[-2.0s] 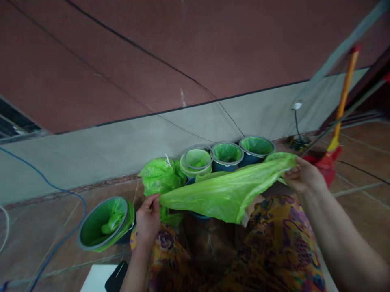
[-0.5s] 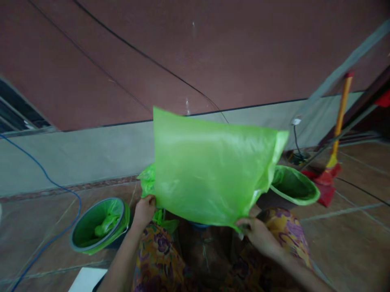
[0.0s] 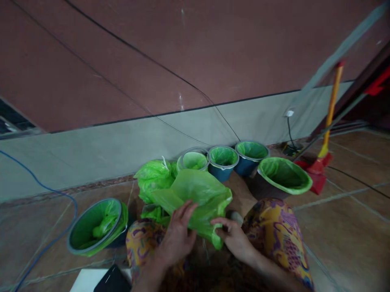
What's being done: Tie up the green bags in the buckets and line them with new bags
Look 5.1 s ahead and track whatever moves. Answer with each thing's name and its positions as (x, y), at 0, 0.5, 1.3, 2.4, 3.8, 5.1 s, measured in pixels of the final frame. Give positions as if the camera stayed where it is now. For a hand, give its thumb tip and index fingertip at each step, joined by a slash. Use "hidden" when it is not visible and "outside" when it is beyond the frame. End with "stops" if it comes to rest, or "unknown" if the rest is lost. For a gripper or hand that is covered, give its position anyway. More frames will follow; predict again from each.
green plastic bin bag: (195, 201) (192, 205) (188, 203) (201, 187) (197, 180) (213, 213)
left hand: (187, 228)/(193, 202) (189, 230)/(196, 220) (140, 209)/(139, 200) (161, 201)/(160, 195) (138, 177)/(141, 169) (181, 220)/(180, 219)
right hand: (216, 230)/(209, 226) (213, 224)/(204, 207) (242, 187)/(232, 181) (241, 191)/(239, 188) (261, 155)/(256, 152) (203, 244)/(196, 234)

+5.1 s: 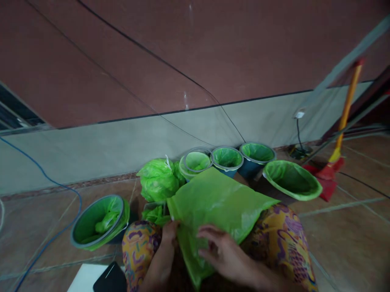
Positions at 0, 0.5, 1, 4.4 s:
green plastic bin bag: (214, 215) (205, 206) (195, 196) (205, 202)

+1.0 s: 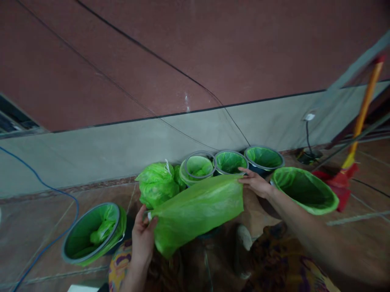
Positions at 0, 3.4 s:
green plastic bin bag: (196, 211) (208, 214)
left hand: (160, 216)/(147, 205) (190, 227)/(195, 227)
right hand: (238, 182)/(236, 171) (224, 204)/(217, 196)

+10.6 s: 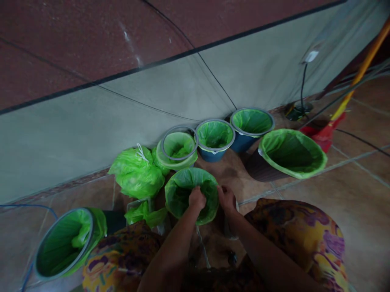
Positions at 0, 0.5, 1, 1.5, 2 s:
left hand: (203, 194)/(201, 188) (210, 187)/(210, 185) (212, 191)/(213, 192) (195, 169)/(200, 166) (186, 174)/(190, 177)
right hand: (218, 188)/(218, 188) (217, 183)/(215, 184) (215, 182)/(212, 180) (210, 172)/(207, 172) (210, 179)/(207, 178)

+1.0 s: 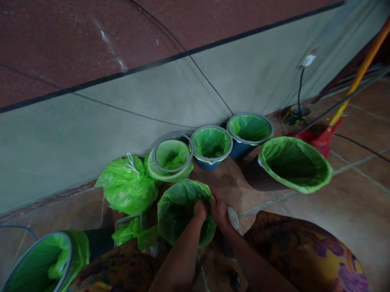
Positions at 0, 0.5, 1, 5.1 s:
left hand: (209, 206)/(211, 208) (191, 183)/(196, 179) (181, 189)/(185, 191) (171, 193)/(166, 181)
right hand: (213, 197)/(210, 194) (207, 186)/(204, 185) (207, 194)/(204, 191) (197, 186)/(197, 186)

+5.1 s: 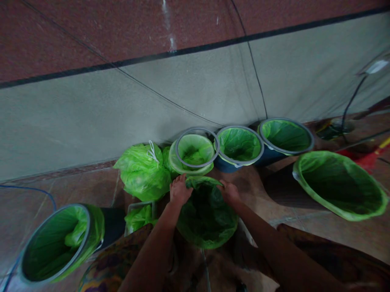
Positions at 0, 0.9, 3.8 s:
grey plastic bucket rim ring: (197, 148) (197, 148) (204, 207)
left hand: (191, 189)/(186, 175) (189, 186)/(190, 181) (170, 208)/(172, 208)
right hand: (217, 186)/(216, 186) (207, 182)/(204, 178) (238, 216)/(241, 225)

